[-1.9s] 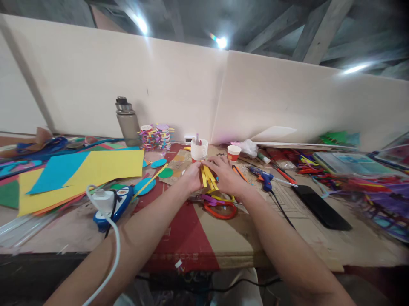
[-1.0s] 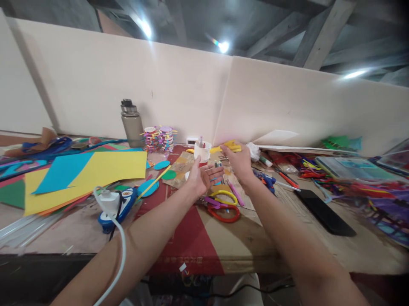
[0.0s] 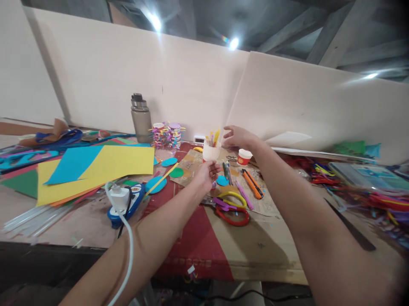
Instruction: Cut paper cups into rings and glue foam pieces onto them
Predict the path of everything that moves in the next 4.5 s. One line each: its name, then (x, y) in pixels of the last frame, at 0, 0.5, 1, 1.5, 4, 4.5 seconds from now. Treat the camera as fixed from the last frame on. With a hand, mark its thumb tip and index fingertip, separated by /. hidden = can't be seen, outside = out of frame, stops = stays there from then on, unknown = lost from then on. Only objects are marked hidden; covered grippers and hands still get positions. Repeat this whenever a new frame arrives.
tall red and white paper cup: (211, 154) (212, 154) (211, 154) (211, 156) (222, 144) (225, 146)
bunch of dark pens: (228, 173) (231, 179) (232, 177) (246, 135) (227, 131) (229, 132)
pink pen: (244, 195) (244, 195) (244, 195) (244, 195) (244, 195) (250, 201)
left hand: (214, 163)/(215, 163) (210, 160)/(211, 162) (207, 159)/(208, 160) (206, 158)/(206, 159) (202, 154)/(201, 157) (211, 156)/(210, 158)
right hand: (224, 145)/(223, 131) (229, 174)/(221, 174) (232, 176)/(229, 177) (238, 134)/(239, 133) (220, 147)/(224, 141) (239, 186)/(240, 187)

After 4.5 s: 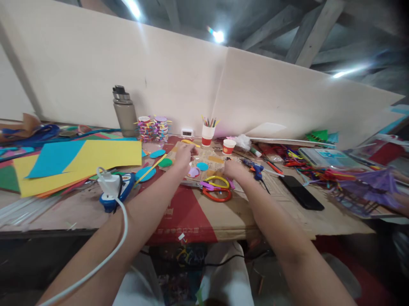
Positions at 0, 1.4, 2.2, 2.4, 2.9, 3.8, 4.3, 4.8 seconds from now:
pink pen: (231, 181) (219, 152) (219, 162) (217, 160) (212, 157) (211, 159) (216, 148) (220, 138)
left hand: (196, 145)/(195, 147) (189, 138)/(187, 144) (200, 141)/(195, 150) (200, 142)/(197, 150) (205, 146)/(200, 151) (211, 152)/(205, 155) (211, 152)/(206, 157) (197, 145)/(201, 152)
right hand: (223, 172)/(224, 172) (218, 151)/(213, 156) (214, 153)/(209, 160) (213, 154)/(208, 162) (210, 156)/(208, 163) (210, 158)/(214, 170) (208, 157)/(209, 167) (222, 140)/(221, 140)

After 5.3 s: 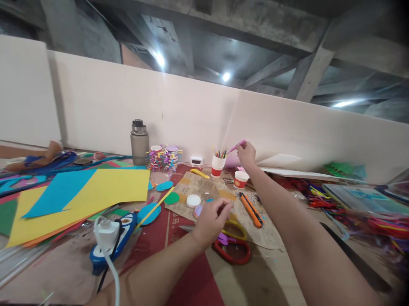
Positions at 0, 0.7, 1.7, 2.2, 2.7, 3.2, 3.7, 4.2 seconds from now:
pink pen: (236, 148) (225, 154) stops
left hand: (232, 206)/(233, 213) (239, 219)/(241, 226) (240, 220)/(241, 226) (229, 204)/(230, 211) (233, 212)/(234, 220) (235, 216)/(237, 222) (236, 216)/(238, 221) (222, 196)/(224, 195)
right hand: (238, 145)/(237, 145) (227, 155)/(225, 153) (221, 143)/(219, 145) (230, 133)/(227, 134) (231, 138)/(228, 138) (215, 146)/(213, 149) (219, 148)/(215, 148) (237, 133)/(233, 132)

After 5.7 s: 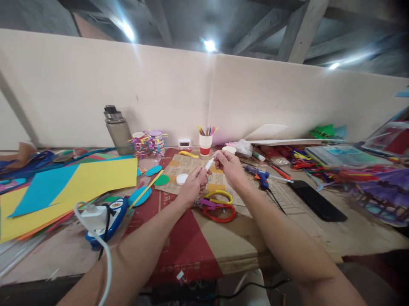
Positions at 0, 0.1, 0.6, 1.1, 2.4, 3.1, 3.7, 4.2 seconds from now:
white marker: (210, 163) (210, 163) (208, 160) (222, 168) hidden hidden (225, 178) (225, 178)
white paper cup bottom: (182, 178) (182, 178) (182, 178) (182, 178) (195, 168) (202, 167) (186, 159) (187, 159)
left hand: (208, 168)/(209, 176) (209, 168)/(209, 175) (208, 166)/(207, 175) (181, 162)/(181, 164) (193, 165)/(190, 162) (202, 168)/(202, 163) (186, 156)/(181, 161) (187, 156)/(181, 160)
right hand: (216, 152)/(214, 158) (214, 153)/(213, 160) (204, 162)/(205, 169) (222, 174)/(225, 175) (203, 175)/(202, 171) (207, 170)/(206, 163) (215, 210)/(210, 203) (209, 211)/(210, 208)

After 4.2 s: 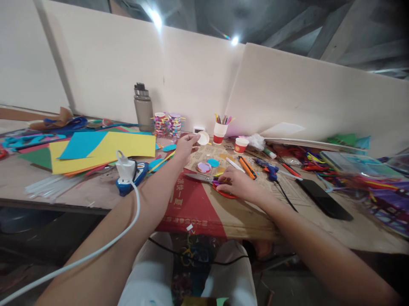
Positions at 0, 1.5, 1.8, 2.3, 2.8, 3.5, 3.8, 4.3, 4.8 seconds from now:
white paper cup bottom: (203, 138) (195, 134) (195, 135) (199, 138) (200, 139) (195, 138) (199, 136) stops
red and yellow scissors: (216, 182) (217, 183) (214, 184) (212, 180) (212, 179) (220, 155) (222, 158) (219, 161) (218, 161)
purple foam cross: (216, 181) (188, 194) stops
left hand: (203, 134)/(197, 139) (194, 128)/(190, 134) (194, 129)/(190, 135) (200, 135)/(192, 140) (200, 135)/(193, 139) (193, 132)/(193, 134) (198, 135)/(200, 132) (200, 136)/(204, 135) (200, 139)/(203, 135)
right hand: (216, 186)/(217, 185) (232, 183)/(230, 188) (213, 184)/(213, 185) (204, 165)/(203, 167) (219, 185)/(215, 175) (219, 167)/(214, 157) (217, 163)/(215, 159) (213, 164)/(214, 167) (214, 164)/(215, 169)

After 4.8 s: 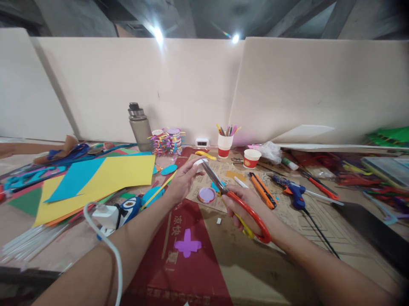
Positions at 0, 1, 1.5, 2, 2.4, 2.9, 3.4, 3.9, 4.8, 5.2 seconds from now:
white paper cup bottom: (201, 163) (200, 164) (198, 162) (200, 163) (201, 164) (201, 165) (201, 166) (189, 167) (189, 170) (189, 172)
left hand: (199, 166)/(204, 158) (199, 167)/(204, 159) (200, 168)/(204, 156) (199, 168)/(204, 156) (201, 168)/(205, 157) (203, 168)/(207, 158) (202, 169)/(204, 163) (195, 165)/(193, 163) (195, 171)/(194, 168) (194, 173)/(193, 170)
right hand: (220, 200)/(221, 204) (219, 200)/(225, 207) (218, 202)/(223, 204) (213, 203)/(219, 206) (215, 201)/(221, 207) (215, 199)/(220, 206) (215, 200)/(220, 205) (223, 194)/(219, 187) (224, 197)/(218, 190) (226, 197)/(219, 186)

